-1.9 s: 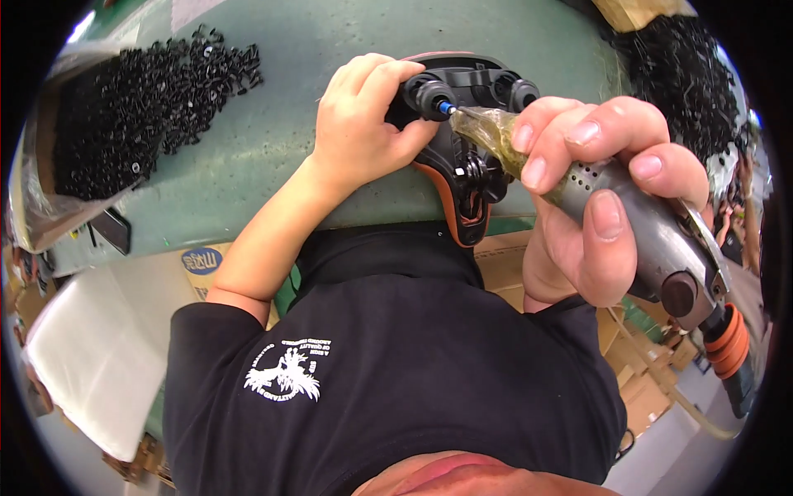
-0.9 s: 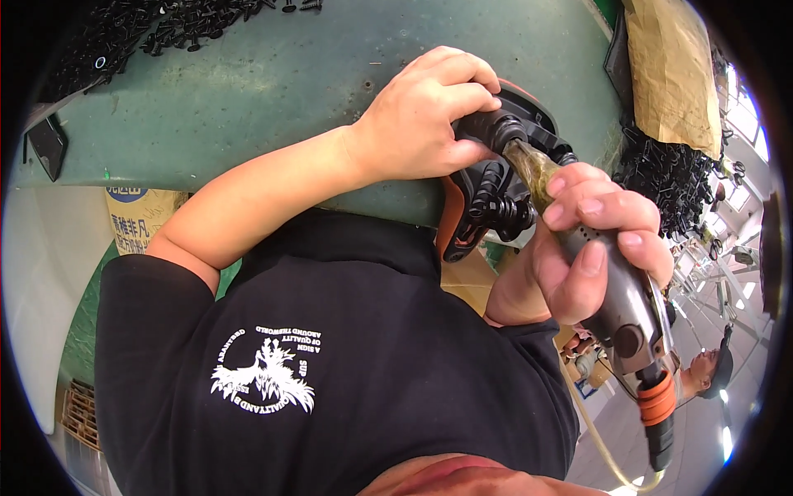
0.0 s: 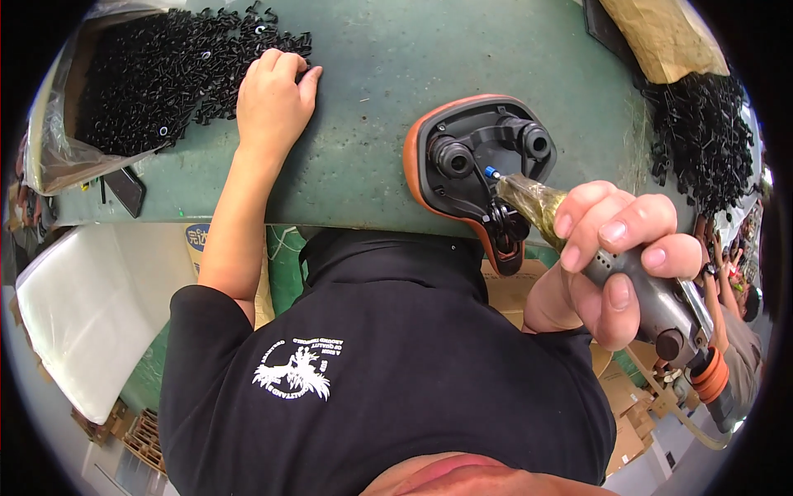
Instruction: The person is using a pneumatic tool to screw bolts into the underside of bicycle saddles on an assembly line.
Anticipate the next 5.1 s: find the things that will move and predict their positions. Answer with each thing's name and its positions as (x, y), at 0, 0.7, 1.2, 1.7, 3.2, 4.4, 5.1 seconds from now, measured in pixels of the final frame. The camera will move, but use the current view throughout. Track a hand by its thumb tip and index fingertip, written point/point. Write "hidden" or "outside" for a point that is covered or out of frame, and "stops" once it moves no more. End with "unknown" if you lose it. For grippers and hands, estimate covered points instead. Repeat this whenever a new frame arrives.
pneumatic screwdriver: (626, 275) (663, 335) (674, 318) (625, 260) (570, 228) (628, 343) (618, 252)
brown and black bicycle saddle: (481, 167) (481, 167) (485, 172) (479, 194) outside outside hidden
brown and black bicycle saddle: hidden (664, 213) (664, 213) (664, 213) (578, 158) (492, 149) (471, 146)
left hand: (314, 71)/(300, 68) (507, 222)/(530, 203) (487, 142)/(533, 109) (494, 165)/(507, 137) (311, 65)/(304, 57) (450, 204)/(471, 211) (440, 132)/(433, 92)
right hand: (616, 292)/(661, 259) (650, 374)/(693, 355) (640, 298)/(699, 303) (569, 215)/(605, 199) (537, 237)/(542, 220) (605, 387)/(654, 364) (589, 229)/(646, 193)

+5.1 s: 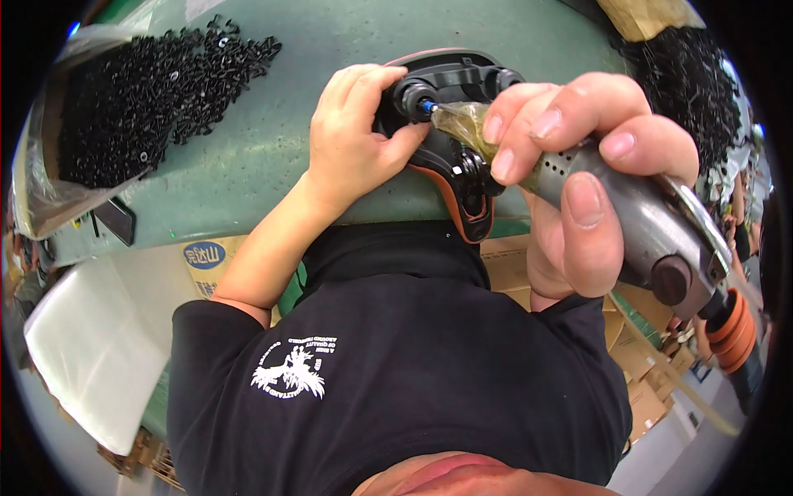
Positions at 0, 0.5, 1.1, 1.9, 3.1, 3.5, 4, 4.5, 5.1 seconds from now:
pneumatic screwdriver: (613, 211) (488, 164) (530, 193) (664, 280) (696, 274) (661, 228) (607, 190) (660, 258) (630, 173)
brown and black bicycle saddle: (449, 124) (443, 124) (442, 133) (462, 138) (465, 145) (477, 174) (454, 174) (470, 85) hidden
brown and black bicycle saddle: hidden hidden hidden (663, 180) (663, 180) (663, 180) (663, 180) (663, 180) (621, 129)
left hand: (415, 115)/(400, 75) (418, 124)/(405, 85) (420, 148)/(402, 108) (371, 54)/(372, 60) (458, 107)/(494, 72) (460, 144)/(474, 115) (472, 146)/(470, 114) (389, 36)/(405, 7) (260, 79)/(250, 71)
right hand: (578, 190)/(634, 139) (488, 165)/(500, 95) (491, 196)/(488, 116) (654, 315)/(698, 299) (662, 297)/(721, 285) (621, 211)/(673, 176) (538, 150)/(562, 134) (645, 232)/(662, 211) (609, 158)/(614, 151)

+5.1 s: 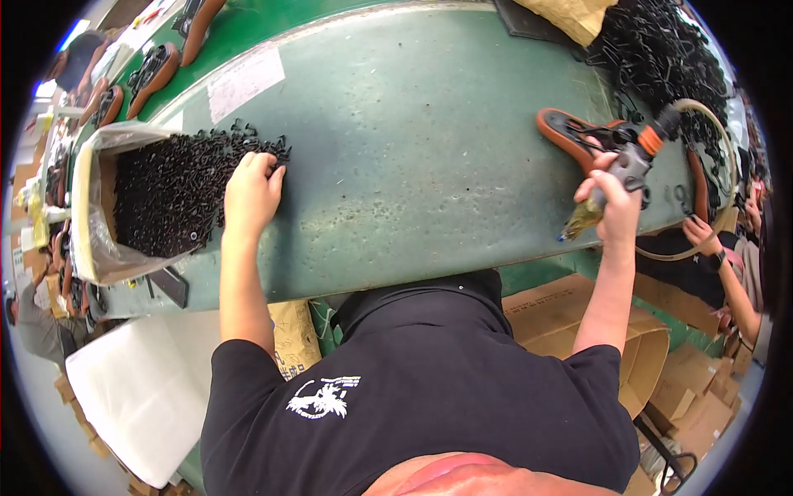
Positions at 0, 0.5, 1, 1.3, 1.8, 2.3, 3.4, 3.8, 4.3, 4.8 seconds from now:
pneumatic screwdriver: (619, 180) (551, 250) (589, 303) (597, 311) (618, 307) (614, 288) (449, 223) (438, 228) (469, 161) (524, 253)
brown and black bicycle saddle: (597, 139) (461, 194) (467, 192) (467, 192) (467, 192) (467, 192) (472, 205) (476, 207) (478, 206) (453, 197)
small black screw: hidden (298, 154) (437, 237) (448, 238) hidden hidden hidden hidden hidden hidden
left hand: (279, 170)/(270, 163) (298, 167)/(293, 159) (429, 238)/(448, 222) (442, 235)/(461, 232) (452, 182)/(436, 126) (450, 181)/(438, 144) (444, 179)/(439, 146) (448, 182)/(437, 149) (449, 178)/(440, 145) (334, 170)/(318, 159)
right hand: (596, 173)/(599, 163) (527, 279)/(524, 251) (602, 360)/(630, 314) (592, 354)/(624, 316) (625, 348)/(652, 305) (617, 313)/(651, 265) (445, 219)/(451, 183) (438, 211)/(423, 161) (424, 145)/(424, 98) (540, 272)/(533, 205)

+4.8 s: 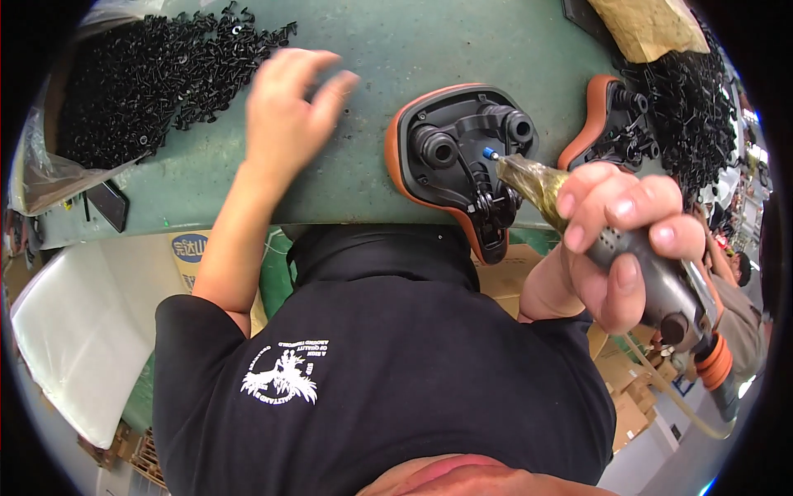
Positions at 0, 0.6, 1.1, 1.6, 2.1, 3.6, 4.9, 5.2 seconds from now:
pneumatic screwdriver: (632, 260) (658, 317) (677, 306) (669, 246) (633, 172) (651, 279) (638, 217) (583, 177)
brown and black bicycle saddle: (461, 155) (461, 155) (461, 155) (458, 164) (464, 176) hidden hidden hidden
brown and black bicycle saddle: (616, 124) (616, 124) (616, 124) (616, 124) (616, 124) (616, 124) (470, 135) (481, 138)
left hand: (347, 83)/(330, 65) (493, 186)/(513, 168) (501, 217)/(545, 168) (486, 141)/(505, 116) (489, 144)/(493, 114) (370, 112)/(398, 103) (444, 122)/(445, 79) (443, 121)/(432, 87)
right hand: (624, 276)/(676, 235) (651, 355)/(696, 336) (657, 344)/(701, 320) (631, 223)/(674, 204) (573, 135)/(593, 124) (618, 284)/(631, 248) (592, 185)/(642, 154) (532, 150)/(571, 107)

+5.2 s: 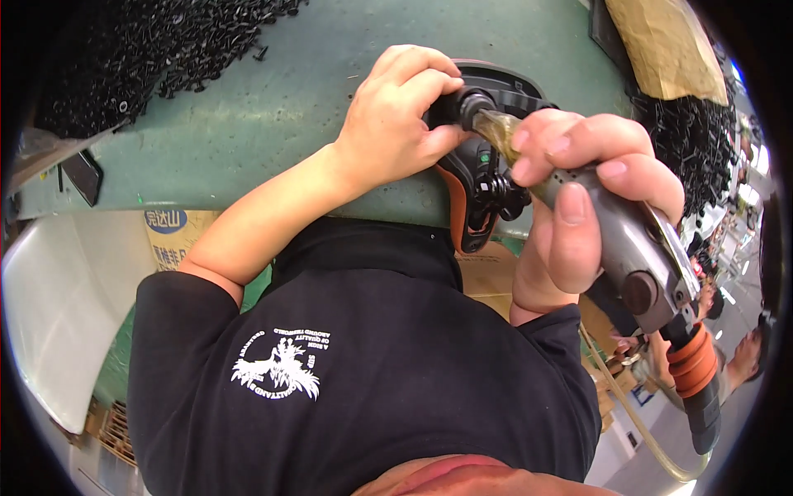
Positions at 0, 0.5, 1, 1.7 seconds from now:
pneumatic screwdriver: (613, 236) (600, 202) (626, 310) (644, 352)
left hand: (454, 122)/(452, 86) (466, 128)/(459, 91) (324, 69)/(311, 46) (506, 214)/(514, 202)
right hand: (567, 192)/(622, 167) (536, 133)/(569, 113) (618, 315)/(676, 291) (628, 390)/(671, 386)

